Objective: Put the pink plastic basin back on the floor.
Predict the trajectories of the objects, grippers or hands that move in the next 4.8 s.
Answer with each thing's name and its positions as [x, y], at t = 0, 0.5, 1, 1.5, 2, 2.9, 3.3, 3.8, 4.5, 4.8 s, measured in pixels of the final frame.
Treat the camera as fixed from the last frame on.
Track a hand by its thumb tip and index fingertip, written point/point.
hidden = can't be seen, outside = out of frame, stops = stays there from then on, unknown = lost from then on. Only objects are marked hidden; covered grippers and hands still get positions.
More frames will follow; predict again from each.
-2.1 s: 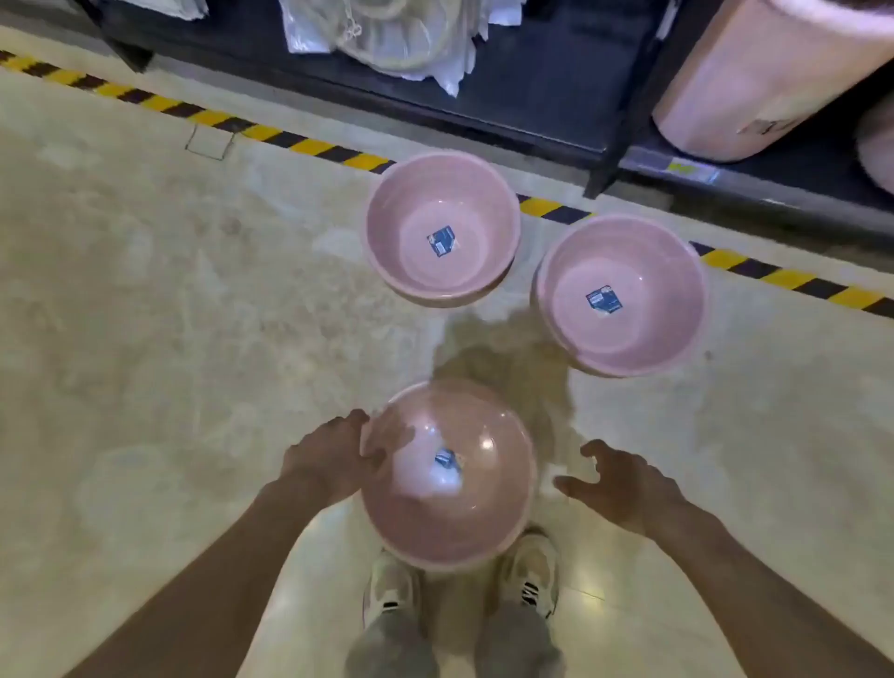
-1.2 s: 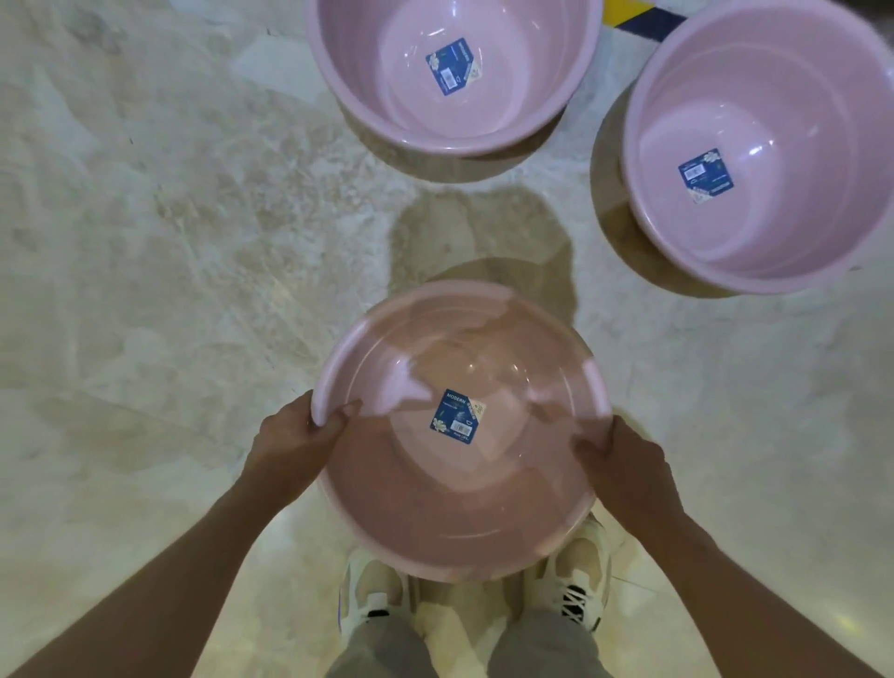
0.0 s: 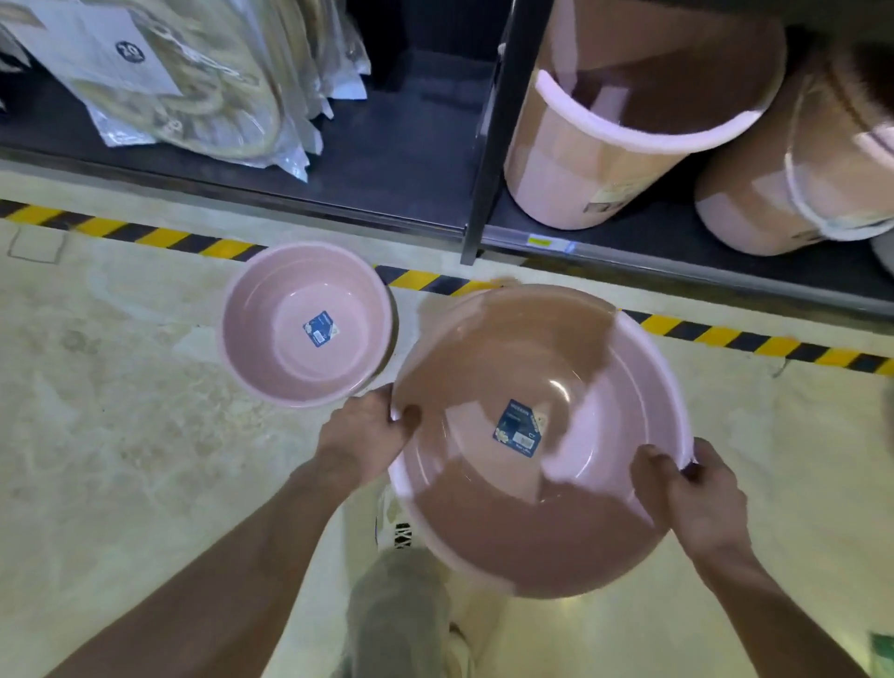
pink plastic basin: [539, 439] [523, 377] [507, 367] [498, 369] [443, 349] [283, 314] [303, 322] [302, 322] [230, 263] [13, 159]
left hand: [418, 407]/[409, 406] [431, 370]/[423, 375] [432, 370]/[403, 354] [425, 379]/[422, 398] [354, 364]/[351, 390] [209, 347]/[206, 378] [234, 362]/[234, 382] [247, 369]/[239, 384] [151, 329]/[131, 357] outside
right hand: [656, 451]/[658, 458] [614, 382]/[617, 380] [581, 359]/[591, 356] [566, 360]/[578, 360] [538, 319]/[548, 324] [365, 274]/[375, 273] [372, 285]/[380, 279] [371, 303]/[384, 289] [342, 226]/[358, 216] [293, 98]/[314, 115]

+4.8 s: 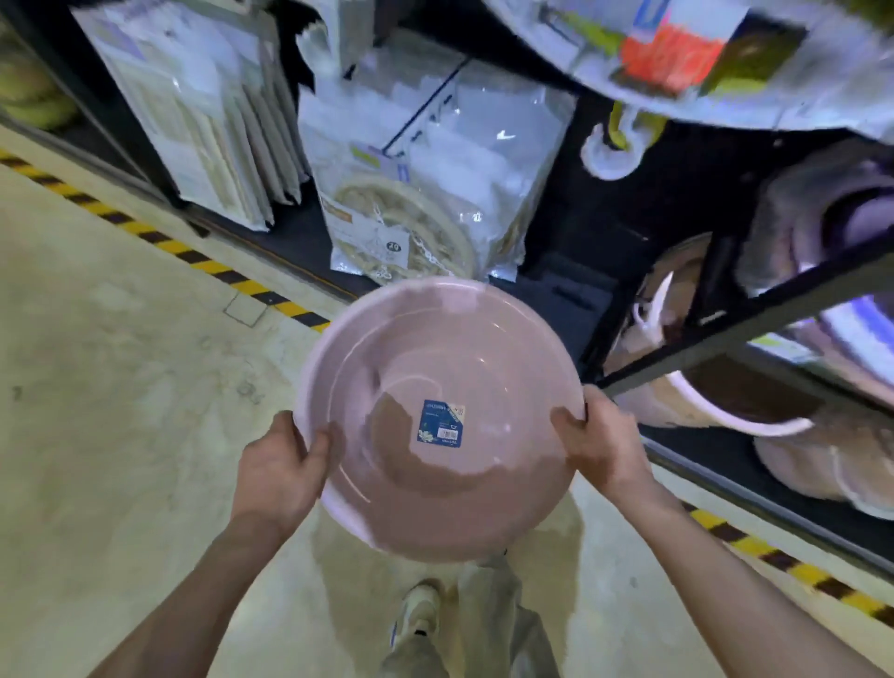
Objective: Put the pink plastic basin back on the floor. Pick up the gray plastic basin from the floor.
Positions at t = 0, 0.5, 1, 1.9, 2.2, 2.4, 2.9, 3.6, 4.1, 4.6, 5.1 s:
pink plastic basin: [440, 418] hidden hidden hidden hidden hidden outside outside outside outside outside

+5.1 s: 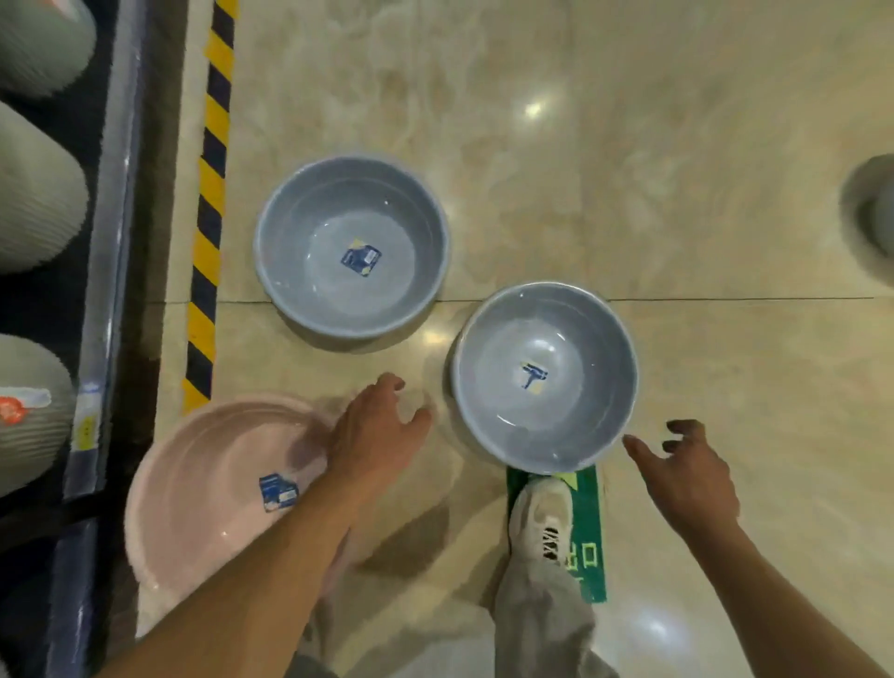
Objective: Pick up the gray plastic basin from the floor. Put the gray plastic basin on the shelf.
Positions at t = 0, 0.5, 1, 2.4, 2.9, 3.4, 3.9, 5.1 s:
gray plastic basin: [543, 376] [540, 376] [550, 366] [295, 219] [327, 234] [338, 261] [349, 228] outside
left hand: [433, 400]/[407, 381] [476, 372]/[448, 366] [469, 374]/[451, 364] [217, 282]/[180, 282] [270, 302]/[233, 303] [283, 321]/[260, 320] [273, 279]/[253, 276] outside
right hand: [624, 433]/[667, 427] [621, 397]/[646, 397] [627, 385]/[638, 384] [394, 176]/[394, 163] [406, 205]/[418, 202] [411, 224]/[413, 210] [435, 207]/[435, 175] outside

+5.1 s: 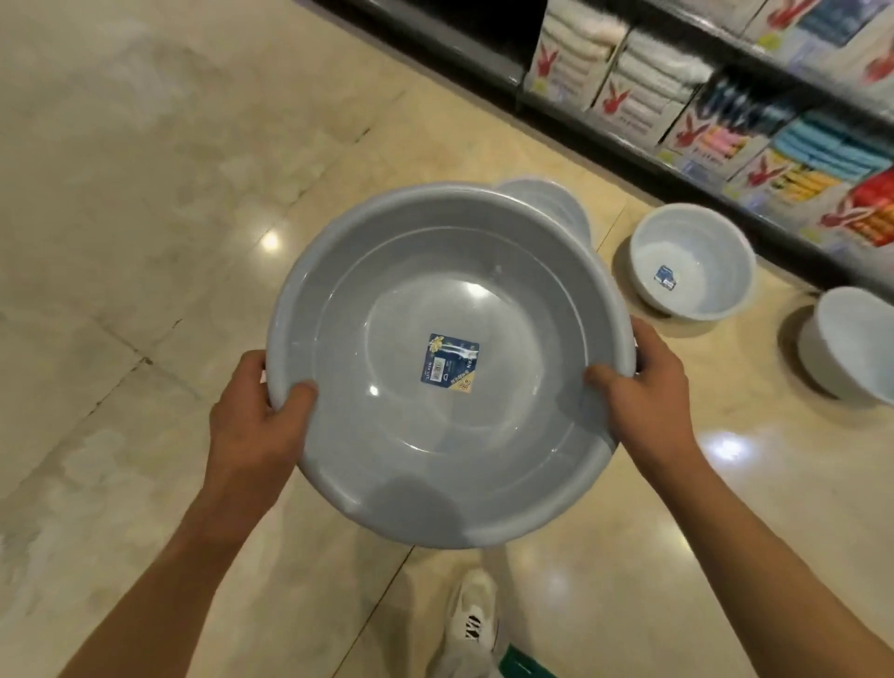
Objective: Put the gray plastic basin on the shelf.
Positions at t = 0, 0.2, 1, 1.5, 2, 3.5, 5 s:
gray plastic basin: [450, 363] [532, 279] [549, 190] [534, 224] [527, 235] [687, 258] outside
left hand: [309, 384]/[300, 376] [401, 276]/[392, 264] [475, 177]/[470, 172] [474, 215]/[465, 215] [474, 230]/[467, 228] [651, 222]/[646, 214] [885, 283]/[872, 276]
right hand: [594, 373]/[598, 312] [666, 301]/[672, 248] [614, 218]/[628, 197] [588, 238]/[598, 226] [578, 255]/[587, 248] [727, 308]/[733, 311] outside

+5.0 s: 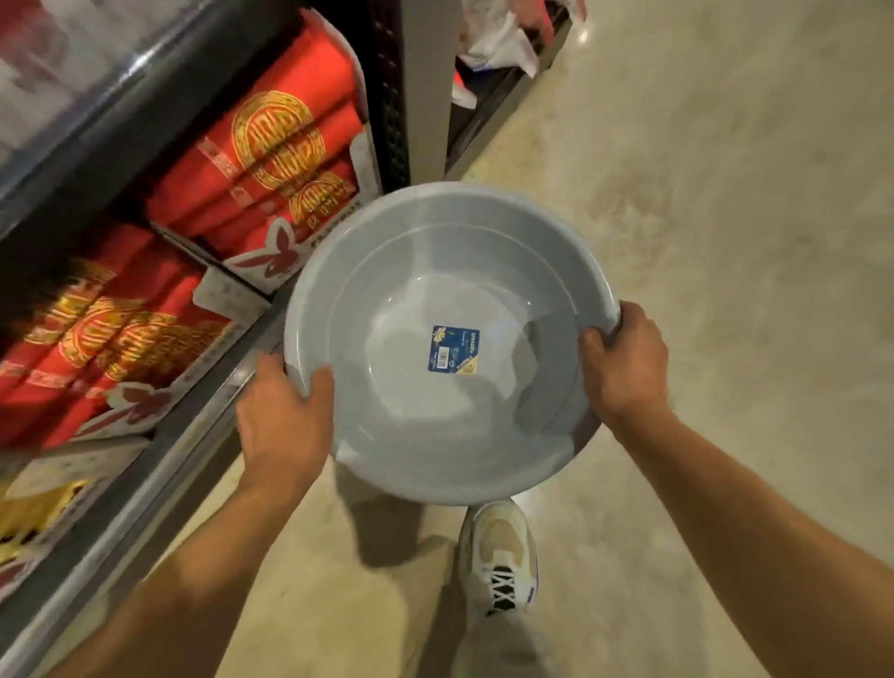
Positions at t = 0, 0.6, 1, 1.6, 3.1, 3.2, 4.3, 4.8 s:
gray plastic basin: [451, 343] [447, 335] [492, 344] outside hidden hidden hidden hidden
left hand: [323, 362]/[301, 368] [342, 369]/[321, 363] [374, 369]/[347, 355] [880, 18]/outside unknown
right hand: [598, 325]/[606, 311] [573, 328]/[579, 313] [631, 339]/[636, 317] outside unknown

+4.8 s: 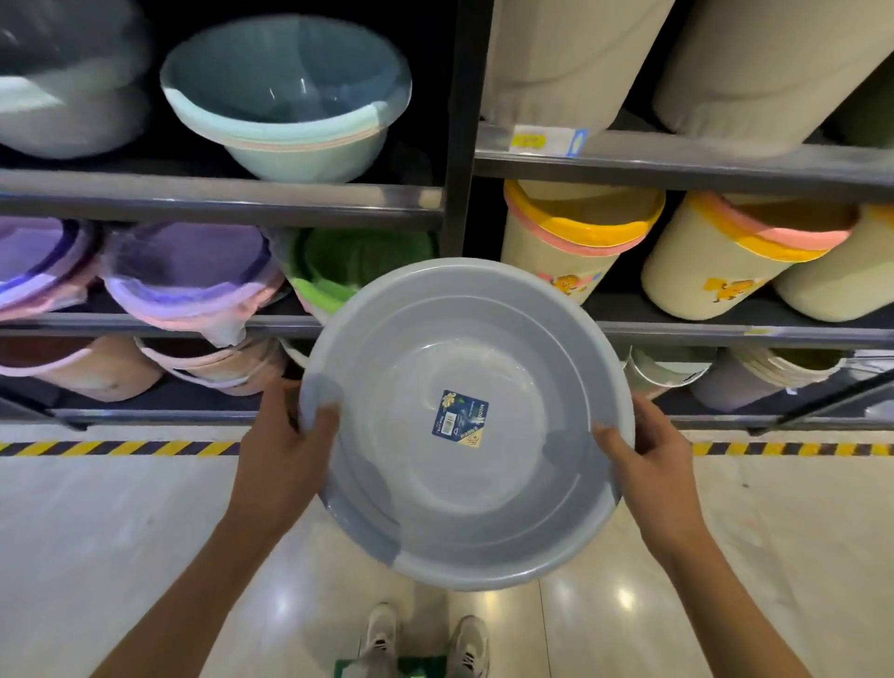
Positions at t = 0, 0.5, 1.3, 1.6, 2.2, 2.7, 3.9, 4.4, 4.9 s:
gray plastic basin: [467, 422] [438, 469] [437, 480] [430, 487] [429, 485] [428, 483] [314, 356] [121, 325] outside
left hand: [333, 403]/[314, 394] [370, 463]/[354, 465] [386, 480]/[377, 483] [383, 486]/[375, 487] [388, 492]/[375, 495] [386, 503]/[384, 502] outside unknown
right hand: [597, 424]/[608, 382] [508, 469]/[515, 448] [486, 489]/[495, 473] [477, 497]/[486, 483] [471, 498]/[486, 487] [473, 495]/[473, 491] [564, 335]/[536, 332] [580, 186]/[539, 193] [45, 149]/[14, 196]

